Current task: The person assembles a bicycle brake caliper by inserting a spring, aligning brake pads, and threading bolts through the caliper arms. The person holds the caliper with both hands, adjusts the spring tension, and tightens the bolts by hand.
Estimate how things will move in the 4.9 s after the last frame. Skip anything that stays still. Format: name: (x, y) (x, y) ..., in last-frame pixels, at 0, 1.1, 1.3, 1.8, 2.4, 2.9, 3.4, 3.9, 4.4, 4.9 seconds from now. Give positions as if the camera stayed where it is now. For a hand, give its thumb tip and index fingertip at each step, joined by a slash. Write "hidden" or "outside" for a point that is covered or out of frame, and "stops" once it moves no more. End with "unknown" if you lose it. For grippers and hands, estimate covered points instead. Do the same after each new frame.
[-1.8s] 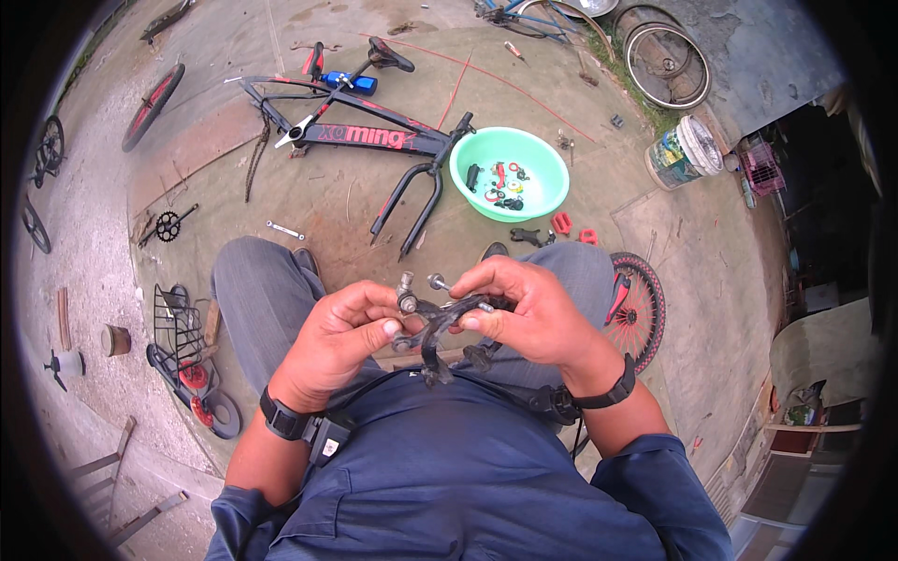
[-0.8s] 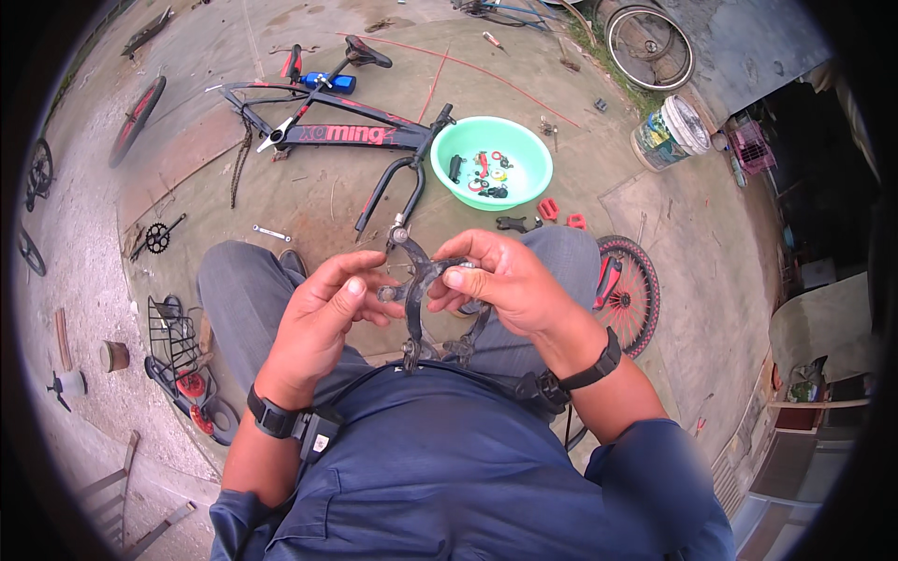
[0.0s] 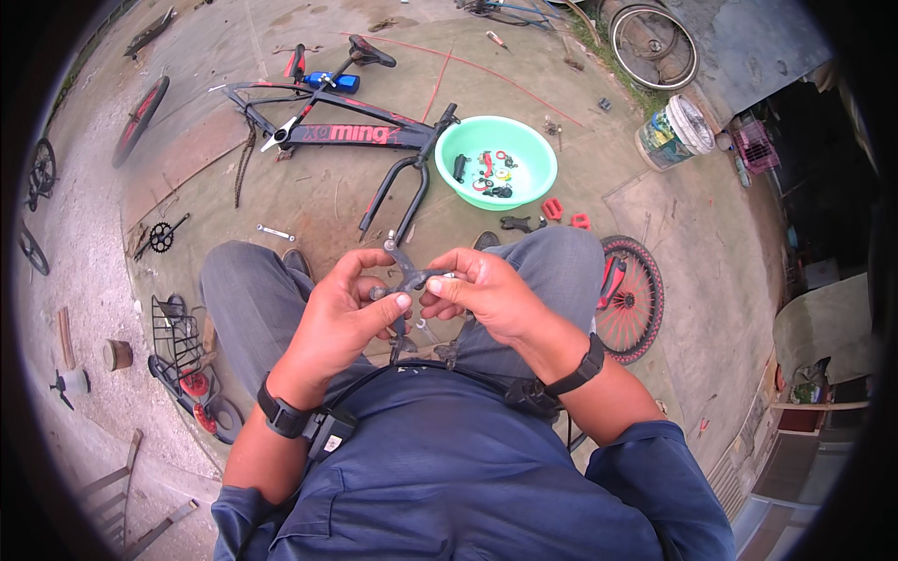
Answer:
Y-shaped black brake caliper arm: (408, 279) (403, 274) (399, 274) (392, 269) (369, 253) (397, 278) (393, 293) (381, 255) stops
C-shaped black brake caliper arm: (439, 275) (434, 277) (433, 275) (428, 262) (455, 196) (453, 156) (462, 146) (446, 145) (416, 177) (409, 175)
coiled wire brake spring: hidden hidden hidden (411, 253) (439, 186) (440, 148) (455, 143) (437, 137) (404, 172) (399, 171)
silver pivot bolt: (449, 275) (441, 280) (440, 276) (430, 265) (462, 197) (464, 159) (474, 149) (457, 149) (425, 181) (417, 177)
left hand: (406, 296)/(392, 262) (394, 287)/(396, 273) (394, 287)/(394, 273) (386, 278)/(386, 268) (360, 263)/(362, 253) (383, 286)/(389, 286) (388, 308)/(390, 304) (390, 129)/(398, 134) (384, 170)/(388, 174) (379, 174)/(372, 178)
right hand: (433, 281)/(427, 275) (441, 286)/(430, 271) (440, 284)/(429, 265) (431, 272)/(424, 249) (458, 201)/(452, 189) (459, 155)/(451, 155) (468, 150)/(460, 143) (454, 149)/(442, 140) (422, 178)/(410, 175) (422, 173)/(405, 172)

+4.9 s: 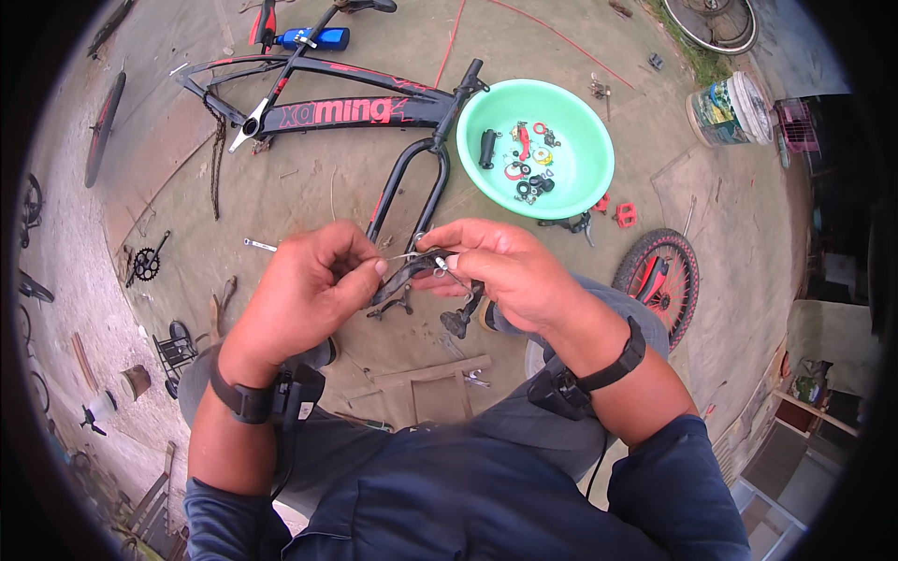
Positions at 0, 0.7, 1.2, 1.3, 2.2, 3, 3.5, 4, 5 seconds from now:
C-shaped black brake caliper arm: (428, 262) (426, 264) (425, 265) (424, 265) (422, 267) (426, 277) (425, 289) (416, 304) (404, 309)
coiled wire brake spring: (411, 257) (409, 258) (408, 260) (406, 258) (406, 258) (404, 259) (407, 267) (408, 265) (394, 241)
silver pivot bolt: (441, 262) (439, 264) (436, 267) (434, 265) (431, 268) (421, 272) (422, 276) (424, 271) (447, 219)
left hand: (380, 270)/(370, 275) (376, 267)/(366, 272) (372, 270)/(363, 273) (372, 267)/(363, 270) (377, 267)/(375, 265) (377, 248)/(384, 253) (378, 253)/(385, 254) (377, 253)/(384, 254) (365, 243)/(368, 242)
right hand: (448, 261)/(420, 247) (446, 261)/(417, 249) (446, 262)/(414, 252) (445, 261)/(414, 250) (447, 266)/(412, 245) (457, 258)/(412, 245) (441, 260)/(414, 254) (442, 261)/(418, 252) (464, 215)/(447, 208)

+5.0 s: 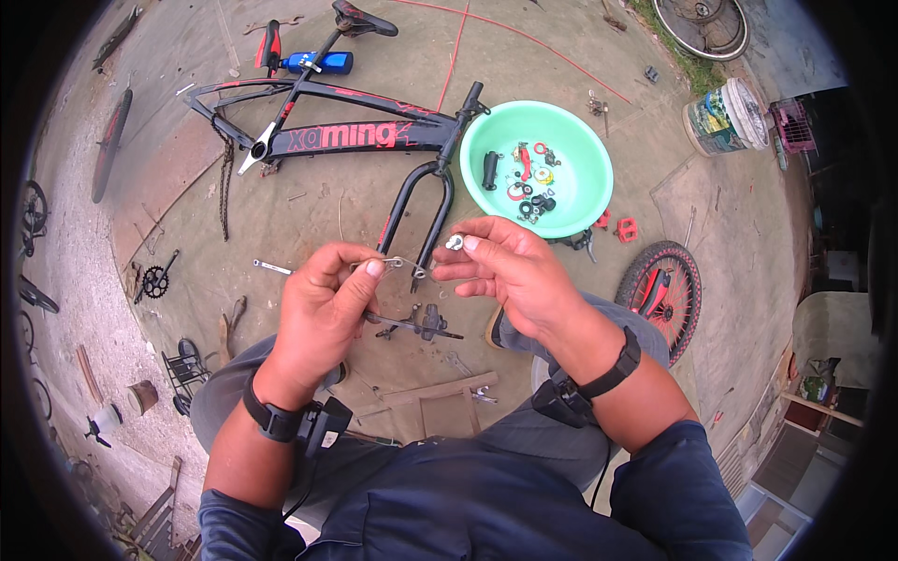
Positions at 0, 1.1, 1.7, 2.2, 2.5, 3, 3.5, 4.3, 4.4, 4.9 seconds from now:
C-shaped black brake caliper arm: (415, 328) (423, 324) (428, 332) (395, 334) (394, 338) (389, 334) (389, 338) (416, 317) (416, 312) (421, 275)
coiled wire brake spring: (406, 265) (421, 236) (436, 236) (428, 259) (421, 276) (422, 280) (423, 280) (417, 279) (417, 281) (426, 253)
silver pivot bolt: (455, 243) (433, 233) (448, 236) (444, 262) (438, 279) (439, 284) (439, 281) (432, 281) (432, 281) (445, 257)
left hand: (378, 266)/(381, 265) (399, 274)/(398, 264) (418, 286)/(412, 268) (385, 263)/(378, 239) (389, 264)/(388, 246) (385, 266)/(385, 253) (386, 270)/(384, 257) (379, 247)/(382, 287) (373, 244)/(377, 286) (374, 264)/(381, 245)
right hand: (470, 239)/(453, 232) (447, 235)/(433, 228) (442, 242)/(443, 224) (441, 272)/(439, 253) (435, 295)/(431, 270) (437, 301)/(429, 277) (436, 295)/(430, 278) (429, 295)/(420, 275) (430, 296)/(421, 276) (442, 268)/(434, 255)

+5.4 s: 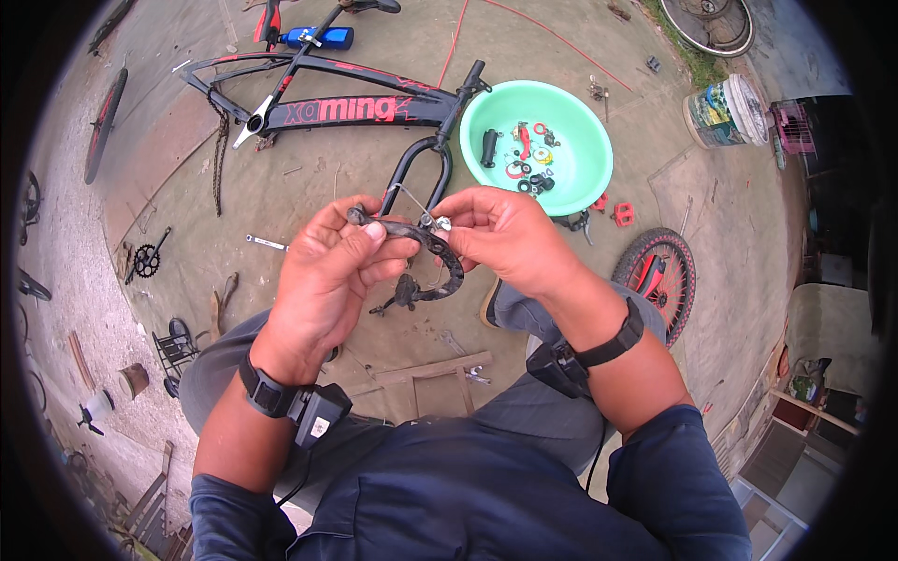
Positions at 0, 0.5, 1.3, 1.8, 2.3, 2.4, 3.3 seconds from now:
coiled wire brake spring: (425, 217) (413, 213) (403, 218) (404, 213) stops
silver pivot bolt: (442, 223) (436, 230) (436, 243) stops

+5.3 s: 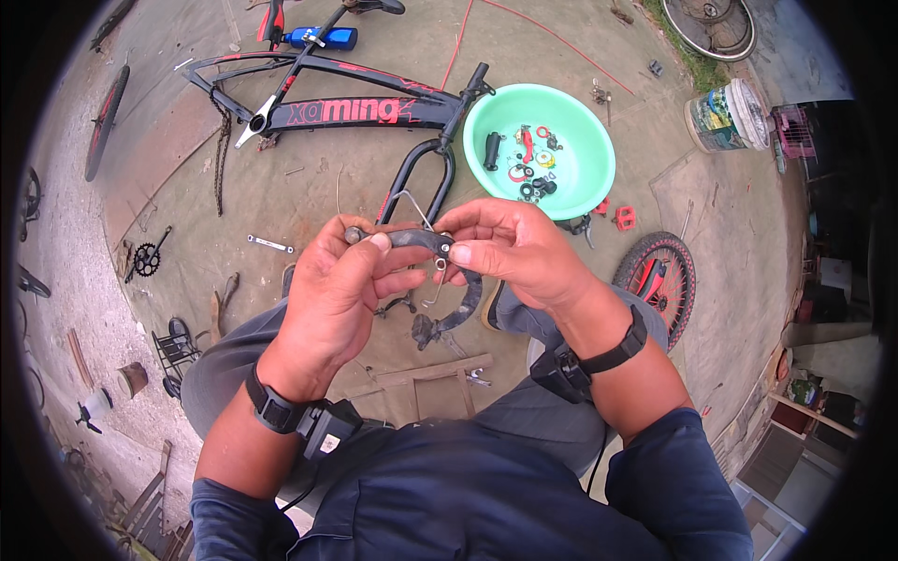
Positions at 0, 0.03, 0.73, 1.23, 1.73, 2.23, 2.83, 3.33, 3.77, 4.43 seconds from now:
C-shaped black brake caliper arm: (439, 244) (439, 244) (437, 245) (434, 246) (427, 252) (447, 223) (443, 229) (455, 210) (438, 235) (432, 242)
coiled wire brake spring: (428, 229) (428, 229) (427, 228) (426, 260) (414, 282) (385, 252) (370, 223) (378, 256) (420, 260) (421, 254)
silver pivot bolt: (445, 248) (445, 248) (442, 249) (440, 250) (436, 254) (460, 230) (436, 242) (440, 231) (448, 241) (441, 247)
left hand: (379, 235)/(381, 227) (380, 235)/(381, 227) (377, 237)/(379, 229) (377, 237)/(378, 231) (411, 265)/(398, 226) (376, 250)/(371, 192) (382, 240)/(385, 199) (359, 229)/(376, 203) (389, 241)/(400, 207) (409, 231)/(418, 197)
right hand: (459, 245)/(438, 230) (458, 248)/(437, 230) (452, 253)/(434, 235) (452, 250)/(432, 235) (447, 255)/(427, 238) (470, 230)/(449, 214) (462, 233)/(442, 220) (477, 212)/(449, 209) (460, 233)/(432, 232) (452, 240)/(427, 241)

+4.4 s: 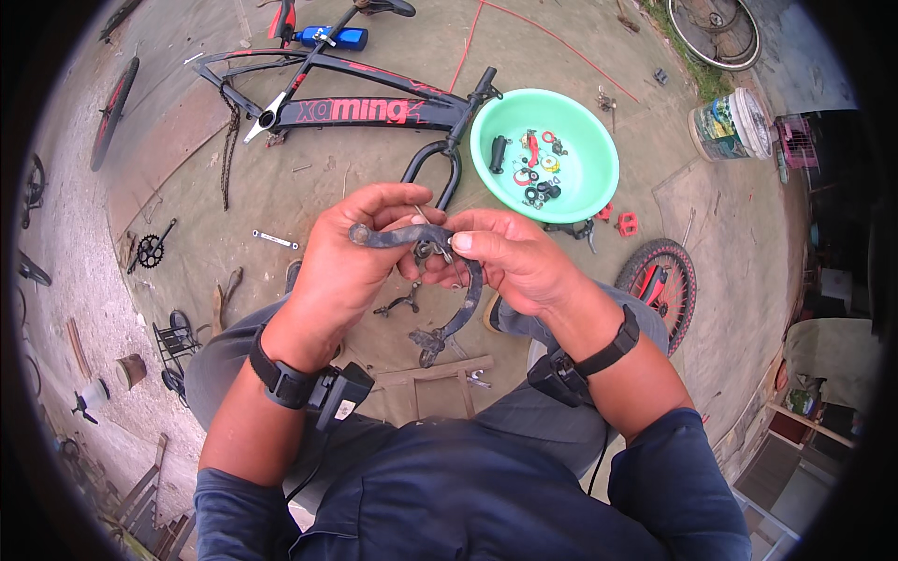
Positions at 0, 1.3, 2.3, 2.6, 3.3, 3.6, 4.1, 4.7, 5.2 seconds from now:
C-shaped black brake caliper arm: (441, 237) (438, 236) (434, 237) (430, 239) (431, 238) (428, 238) (429, 240) (432, 247) (425, 257)
coiled wire brake spring: (429, 248) (426, 222) (430, 251) (427, 250) (423, 249) (420, 251) (421, 251) (418, 250) (414, 259)
silver pivot bolt: (449, 243) (445, 240) (443, 238) (439, 242) (437, 240) (435, 240) (438, 242) (442, 248) (437, 258)
left hand: (419, 225)/(428, 193) (425, 248)/(423, 194) (429, 258)/(421, 198) (426, 258)/(422, 199) (435, 265)/(423, 206) (430, 268)/(420, 212) (429, 267)/(416, 212) (427, 266)/(389, 185) (420, 282)/(385, 198)
right hand: (461, 235)/(435, 237) (455, 236)/(432, 228) (453, 234)/(427, 227) (447, 238)/(423, 228) (446, 239)/(422, 226) (443, 240)/(420, 231) (446, 244)/(419, 234) (449, 249)/(420, 236) (445, 260)/(413, 246)

